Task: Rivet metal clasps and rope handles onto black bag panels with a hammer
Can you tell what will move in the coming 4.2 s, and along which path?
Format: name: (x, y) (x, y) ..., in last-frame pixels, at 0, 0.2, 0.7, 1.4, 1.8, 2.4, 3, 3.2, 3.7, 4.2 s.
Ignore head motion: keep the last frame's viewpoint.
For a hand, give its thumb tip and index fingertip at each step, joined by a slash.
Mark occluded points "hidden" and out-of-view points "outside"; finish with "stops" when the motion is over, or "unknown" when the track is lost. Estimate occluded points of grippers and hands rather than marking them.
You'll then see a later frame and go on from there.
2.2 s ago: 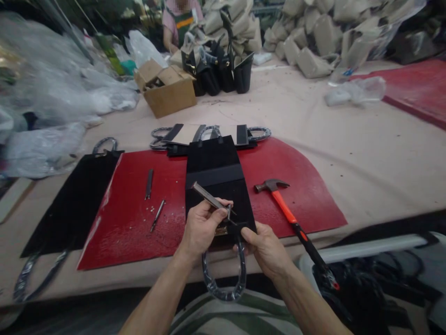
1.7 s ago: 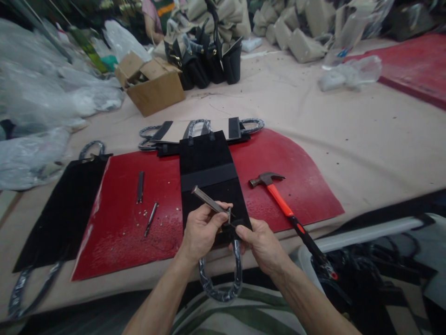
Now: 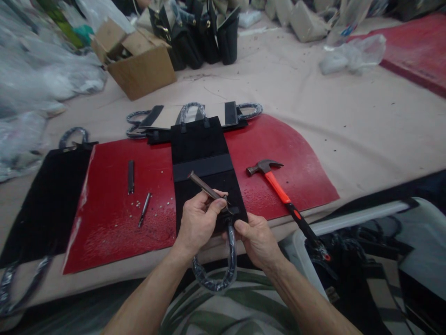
claw hammer with orange handle: (286, 200) (286, 200) (286, 200) (286, 200) (288, 201) (297, 208) outside (320, 250) (320, 208) (329, 220)
two-pronged metal punch: (207, 188) (205, 185) (207, 180) (224, 196) (231, 203) (238, 201) (238, 200) (243, 200) (258, 202) (245, 204)
left hand: (225, 199)/(226, 194) (224, 196)/(225, 193) (225, 194)/(226, 191) (232, 205)/(235, 199) (236, 209)/(239, 202) (238, 210)/(243, 209) (239, 209)/(242, 209) (238, 207)/(246, 206) (252, 212)/(248, 203) (245, 211)/(246, 211)
right hand: (234, 223)/(229, 223) (234, 220)/(230, 225) (235, 217)/(231, 224) (236, 224)/(237, 230) (281, 213)/(280, 208) (299, 204)/(295, 214) unknown

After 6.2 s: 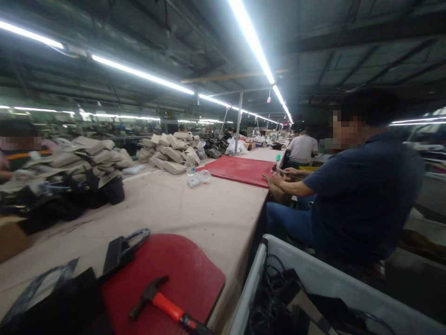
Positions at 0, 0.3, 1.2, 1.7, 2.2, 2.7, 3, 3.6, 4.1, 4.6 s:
black bag panel with handles: (66, 312) outside outside outside outside outside stops

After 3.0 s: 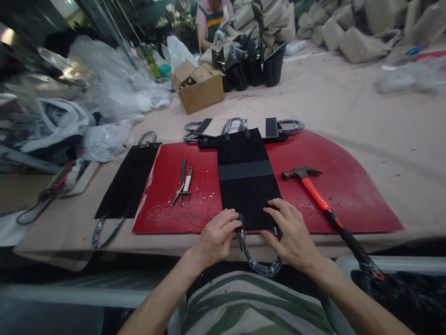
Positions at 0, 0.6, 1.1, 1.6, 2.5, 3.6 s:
flat dark metal chisel: (183, 171) (183, 171) (185, 166) (194, 177) (237, 205) (243, 209)
left hand: (234, 231)/(244, 225) (190, 190)/(194, 190) (189, 174)/(185, 174) (202, 178)/(195, 172) (246, 211)/(247, 207) (249, 213)/(253, 211)

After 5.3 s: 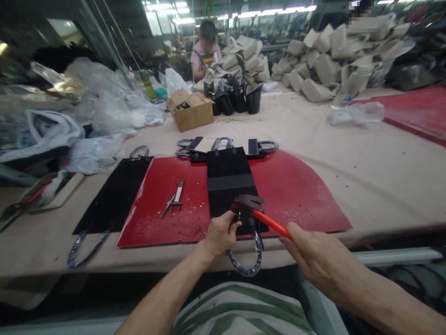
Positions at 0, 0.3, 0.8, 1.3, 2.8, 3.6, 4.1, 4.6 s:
claw hammer with orange handle: (289, 234) (296, 216) (296, 219) (296, 221) (296, 221) (274, 236) (302, 214) (389, 188)
flat dark metal chisel: hidden (235, 214) (232, 220) (226, 221) (233, 216) (237, 212) stops
right hand: (292, 232)/(301, 242) (290, 217)/(299, 231) (274, 224)/(275, 224) (250, 240)/(249, 255) (276, 236)/(278, 238) (267, 243)/(276, 242) (298, 208)/(298, 222) (340, 203)/(331, 218)

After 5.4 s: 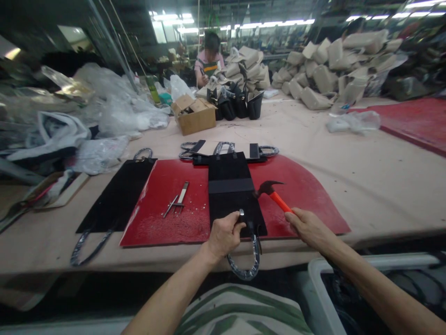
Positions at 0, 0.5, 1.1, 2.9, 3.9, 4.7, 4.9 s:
claw hammer with orange handle: (289, 212) (290, 217) (290, 217) (290, 217) (290, 217) (289, 223) (311, 213)
flat dark metal chisel: (241, 215) (240, 221) (189, 200) (186, 212) stops
thin round metal punch: (170, 207) (170, 207) hidden (174, 197) (233, 215) (238, 218) (238, 216)
left hand: (241, 222)/(243, 220) (242, 226)/(245, 224) (194, 206)/(193, 207) (178, 190)/(175, 189) (235, 216)/(239, 217) (239, 220)/(242, 222) (238, 221)/(242, 222)
right hand: (288, 211)/(292, 223) (246, 237)/(247, 213) (248, 236)/(247, 213) (246, 235)/(246, 213) (246, 237)/(246, 214) (285, 219)/(285, 226) (293, 216)/(297, 228)

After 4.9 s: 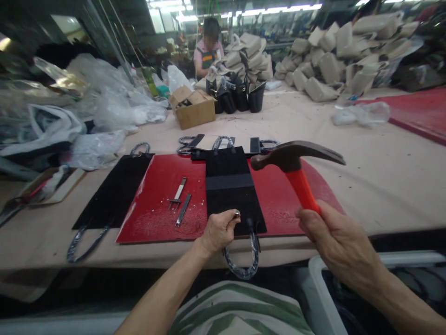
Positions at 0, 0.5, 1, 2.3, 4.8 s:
claw hammer with orange handle: (314, 212) (291, 239) (302, 223) (290, 216) (290, 216)
thin round metal punch: (237, 214) (237, 215) (237, 216) (167, 187) (158, 198)
left hand: (237, 219)/(241, 221) (236, 220)/(240, 222) (237, 220)/(240, 223) (172, 189)/(169, 191) unknown
right hand: (295, 215)/(299, 228) (291, 234)/(300, 248) (293, 225)/(302, 239) (250, 251)/(251, 249) unknown

